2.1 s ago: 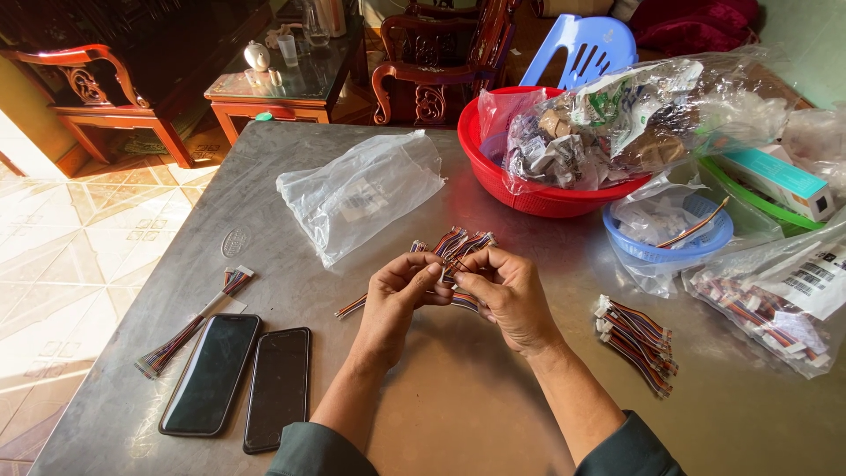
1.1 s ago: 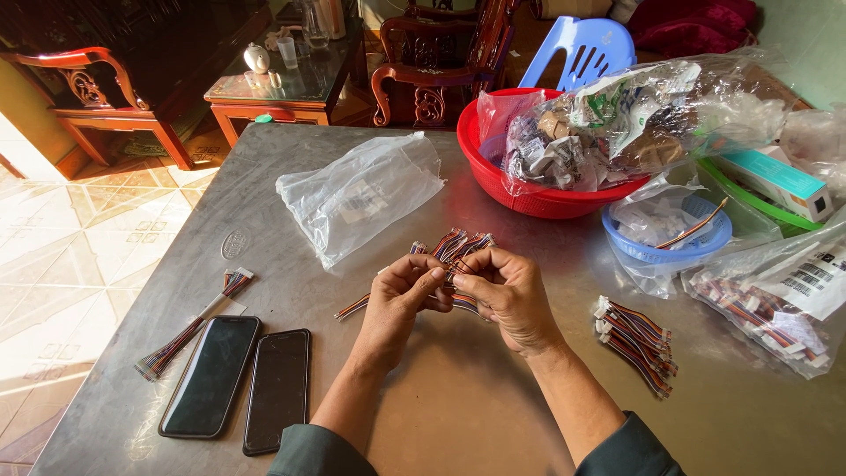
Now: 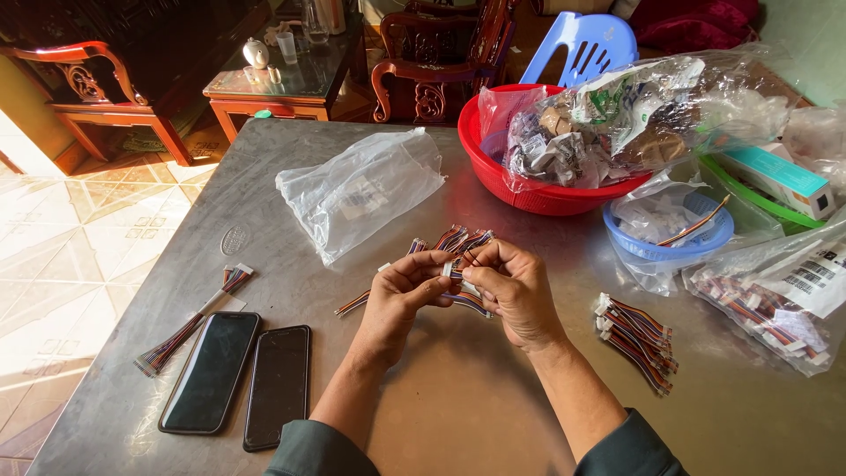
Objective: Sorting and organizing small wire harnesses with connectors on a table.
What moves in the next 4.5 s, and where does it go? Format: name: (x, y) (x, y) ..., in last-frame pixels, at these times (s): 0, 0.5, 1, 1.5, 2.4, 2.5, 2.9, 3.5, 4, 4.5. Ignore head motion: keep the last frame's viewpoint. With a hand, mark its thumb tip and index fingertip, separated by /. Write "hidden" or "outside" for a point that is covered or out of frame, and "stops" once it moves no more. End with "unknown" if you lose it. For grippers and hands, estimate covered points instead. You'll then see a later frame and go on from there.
left hand: (450, 280)/(451, 256) (451, 279)/(450, 255) (451, 280)/(451, 257) (442, 275)/(447, 258) (441, 265)/(446, 264) (442, 266)/(447, 265) (446, 280)/(450, 258) stops

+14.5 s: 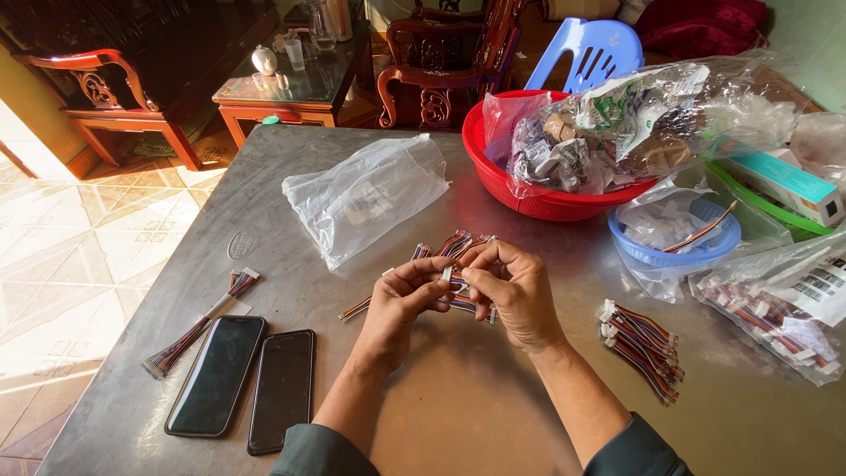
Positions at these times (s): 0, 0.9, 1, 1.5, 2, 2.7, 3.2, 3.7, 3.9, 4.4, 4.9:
multicolored wire harness with white connectors: (456, 278) (454, 278) (453, 277) (453, 276) (510, 277) (614, 326) stops
multicolored wire harness with loose ends: (463, 304) (463, 304) (463, 304) (463, 304) (463, 304) (458, 308) (441, 274) (450, 249) (455, 251) (459, 261) (468, 263)
left hand: (448, 283)/(451, 259) (438, 273)/(447, 261) (440, 271)/(448, 260) (444, 272)/(449, 276) (429, 260)/(436, 259) (425, 259)/(427, 259) (412, 253)/(415, 255) (448, 277)/(450, 275) (453, 280)/(453, 278) (455, 283)/(458, 289) (461, 292)/(463, 294)
right hand: (463, 272)/(468, 277) (459, 275)/(464, 278) (459, 274)/(464, 276) (459, 278)/(463, 284) (506, 277)/(510, 274) (491, 312)/(490, 302) (458, 288)/(451, 281) (443, 265)/(446, 264) (444, 267)/(447, 270) (443, 275)/(450, 272) (456, 259)/(464, 260)

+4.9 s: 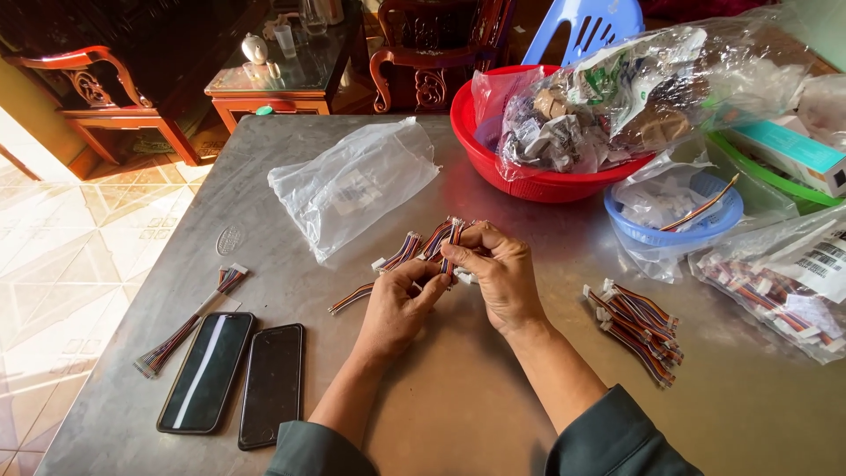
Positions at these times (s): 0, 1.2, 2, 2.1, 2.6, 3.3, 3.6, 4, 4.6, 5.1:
multicolored wire harness with loose ends: (451, 250) (432, 288) (439, 271) (440, 270) (451, 261) (426, 243) stops
left hand: (447, 279)/(451, 281) (428, 258)/(430, 262) (454, 277)/(450, 280) (454, 281)/(451, 284) (456, 286)/(457, 280) (436, 265)/(436, 265) (437, 271)/(439, 271) (436, 265)/(438, 265) stops
right hand: (440, 247)/(449, 247) (415, 273)/(423, 273) (430, 244)/(437, 250) (430, 246)/(436, 251) (449, 235)/(455, 235) (431, 257)/(436, 254) stops

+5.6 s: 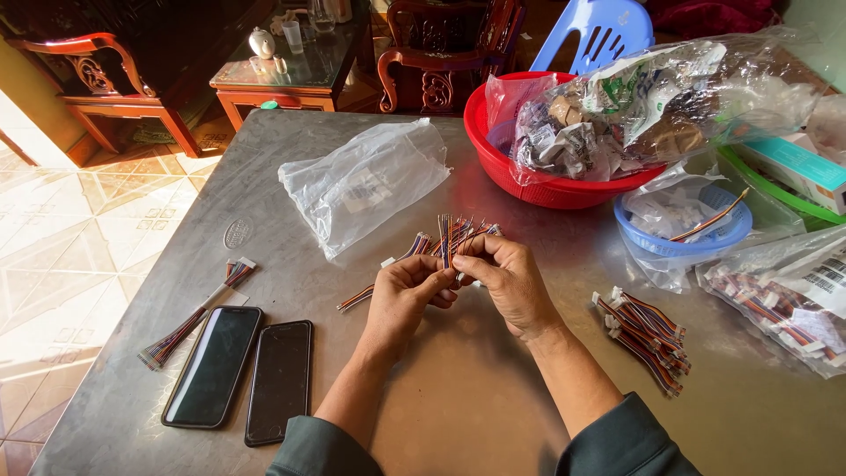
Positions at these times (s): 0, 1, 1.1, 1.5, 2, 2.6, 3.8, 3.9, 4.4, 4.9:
multicolored wire harness with loose ends: (448, 246) (451, 244) (450, 244) (451, 244) (470, 249) (516, 246) (487, 241) stops
left hand: (456, 271)/(456, 269) (454, 267)/(453, 266) (453, 267)/(453, 266) (451, 264)/(453, 266) (459, 271)/(459, 268) (449, 289)/(461, 269) (458, 300)/(442, 293) (456, 300)/(438, 298) (448, 301)/(443, 294) (448, 294)/(443, 287)
right hand: (450, 258)/(453, 258) (446, 258)/(449, 255) (447, 257)/(450, 254) (448, 255)/(453, 254) (446, 254)/(452, 246) (505, 243)/(506, 246) (470, 241)/(465, 239) (472, 240)/(468, 237) (470, 236)/(469, 236) (464, 241)/(469, 242)

